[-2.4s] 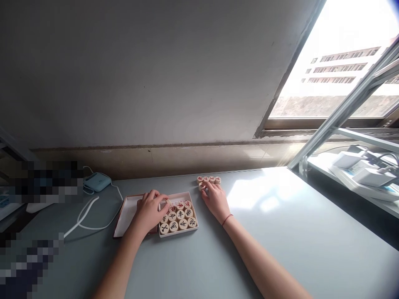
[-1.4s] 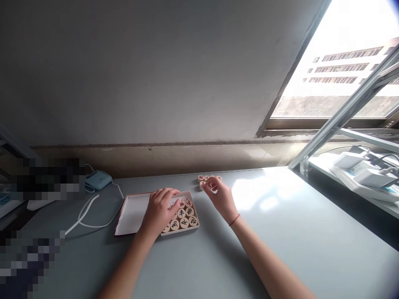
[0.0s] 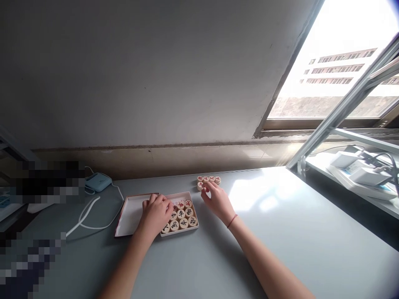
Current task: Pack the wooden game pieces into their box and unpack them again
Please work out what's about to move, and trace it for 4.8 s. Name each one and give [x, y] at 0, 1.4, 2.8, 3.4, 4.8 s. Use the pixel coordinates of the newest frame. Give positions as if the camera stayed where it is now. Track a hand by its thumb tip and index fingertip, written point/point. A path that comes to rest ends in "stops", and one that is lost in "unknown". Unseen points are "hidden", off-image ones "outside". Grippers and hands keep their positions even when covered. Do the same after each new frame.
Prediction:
round wooden piece, red character: hidden [176, 202] [181, 199] [213, 188] hidden
round wooden piece, red character: hidden hidden hidden [178, 205] [214, 185]
left hand: [170, 204]/[172, 210] [178, 201]/[181, 200] [183, 200]/[182, 198] [177, 203]/[179, 208] [178, 198]/[179, 199]
right hand: [204, 191]/[201, 190] [208, 189]/[206, 186] [185, 206]/[180, 199] [215, 189]/[213, 188] [216, 188]/[214, 186]

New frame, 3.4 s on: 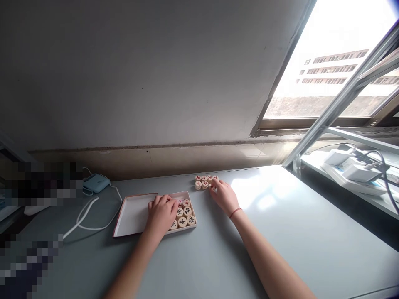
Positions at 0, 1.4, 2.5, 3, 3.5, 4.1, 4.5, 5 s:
round wooden piece, red character: [176, 204] [212, 184] stops
round wooden piece, red character: [186, 203] [186, 203] [186, 202] [203, 189] [217, 187] hidden hidden hidden
round wooden piece, red character: hidden hidden hidden [183, 199] [183, 196] [219, 186] [219, 188] [217, 184]
left hand: [175, 202]/[177, 208] [176, 197]/[178, 198] [185, 201]/[186, 203] [183, 197]/[183, 194] [184, 201]/[184, 192] [189, 206]/[190, 196] [187, 205]/[189, 198] [180, 199]/[182, 192]
right hand: [213, 188]/[211, 187] [214, 187]/[212, 186] [192, 204]/[188, 199] [204, 192]/[202, 188] [213, 186]/[214, 184] [218, 185]/[219, 184] [220, 189]/[220, 188] [213, 185]/[212, 182]

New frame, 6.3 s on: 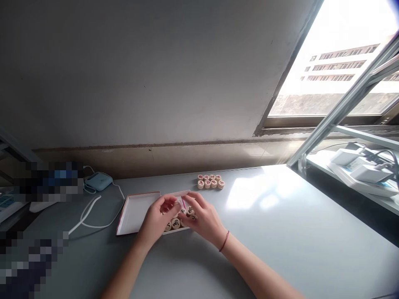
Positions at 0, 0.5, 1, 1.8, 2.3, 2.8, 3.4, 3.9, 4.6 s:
round wooden piece, black character: [179, 205] [203, 193] [202, 193] [201, 192] hidden hidden hidden hidden hidden
round wooden piece, black character: hidden [166, 211] [167, 212] [176, 205] [202, 190] stops
round wooden piece, black character: [174, 213] [174, 213] [174, 213] [174, 213] [174, 213] [174, 213] [181, 205] [209, 192] [210, 192]
round wooden piece, black character: hidden hidden hidden hidden hidden hidden hidden [174, 211] [181, 205]
left hand: [179, 203]/[177, 202] [162, 202]/[165, 203] [164, 209]/[166, 208] [176, 203]/[174, 203] [169, 198]/[167, 192] [172, 207]/[174, 212] [181, 204]/[179, 205] [173, 208]/[176, 211] [181, 205]/[180, 207]
right hand: [184, 210]/[181, 201] [202, 196]/[201, 196] [203, 197]/[201, 196] [181, 214]/[176, 207] [203, 193]/[201, 192] [201, 195]/[200, 189] [184, 213]/[180, 207] [213, 195]/[212, 196] [184, 212]/[179, 205]

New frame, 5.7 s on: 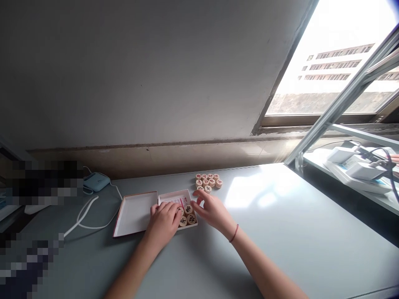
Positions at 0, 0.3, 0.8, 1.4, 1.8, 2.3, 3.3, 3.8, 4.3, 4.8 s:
round wooden piece, black character: [180, 210] [181, 206] [218, 190] [215, 192] [215, 192] hidden hidden hidden hidden hidden
round wooden piece, black character: hidden hidden [180, 213] [181, 211] [188, 205] [215, 190] stops
round wooden piece, black character: [189, 209] [189, 209] [189, 209] [189, 209] [189, 209] [189, 209] [189, 209] [190, 208] [220, 187] [224, 195]
round wooden piece, black character: hidden hidden hidden hidden hidden hidden hidden hidden [178, 195] [191, 207]
left hand: [179, 210]/[183, 210] [181, 206]/[182, 205] [173, 207]/[177, 206] [180, 209]/[181, 212] [187, 208]/[185, 208] [183, 209]/[184, 210] [187, 208]/[186, 209] [191, 208]/[189, 206] [181, 197]/[177, 192] [193, 211]/[193, 201]
right hand: [194, 201]/[194, 199] [191, 210]/[187, 201] [219, 193]/[216, 190] [205, 206]/[207, 208] [190, 212]/[188, 206] [215, 193]/[216, 190] [199, 200]/[199, 196] [200, 210]/[194, 200] [217, 190]/[216, 187] [196, 202]/[197, 200]

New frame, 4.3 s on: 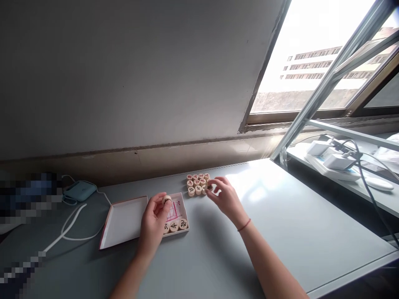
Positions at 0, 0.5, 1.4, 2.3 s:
round wooden piece, black character: [209, 188] [214, 195] hidden hidden
round wooden piece, black character: [167, 199] [181, 211] [214, 191] [211, 191]
round wooden piece, black character: hidden hidden [155, 231] [195, 198]
left hand: [170, 201]/[167, 196] [184, 214]/[183, 204] [151, 207]/[154, 202] [160, 211]/[161, 218]
right hand: [207, 190]/[206, 187] [186, 204]/[187, 202] [218, 195]/[213, 191] [192, 200]/[191, 199]

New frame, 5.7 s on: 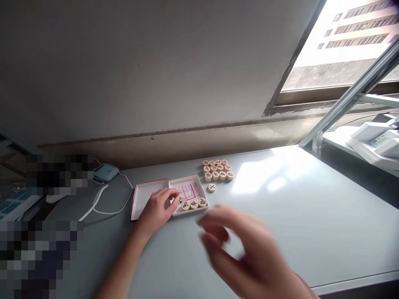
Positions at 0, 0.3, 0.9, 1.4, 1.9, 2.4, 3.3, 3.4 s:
round wooden piece, black character: [178, 202] [180, 200] [211, 185] [209, 184] [209, 182] [209, 182] [209, 182] hidden
round wooden piece, black character: [185, 206] [185, 206] [185, 206] [185, 206] [186, 205] [220, 184] [218, 184] hidden
round wooden piece, black character: hidden hidden hidden hidden hidden [185, 207] [197, 201] [211, 189]
left hand: [177, 200]/[180, 198] [186, 199]/[179, 203] [185, 206]/[187, 202] [188, 207]/[188, 202] [193, 205]/[190, 205] [189, 210]/[186, 201] [194, 206]/[192, 202] [194, 208]/[194, 202]

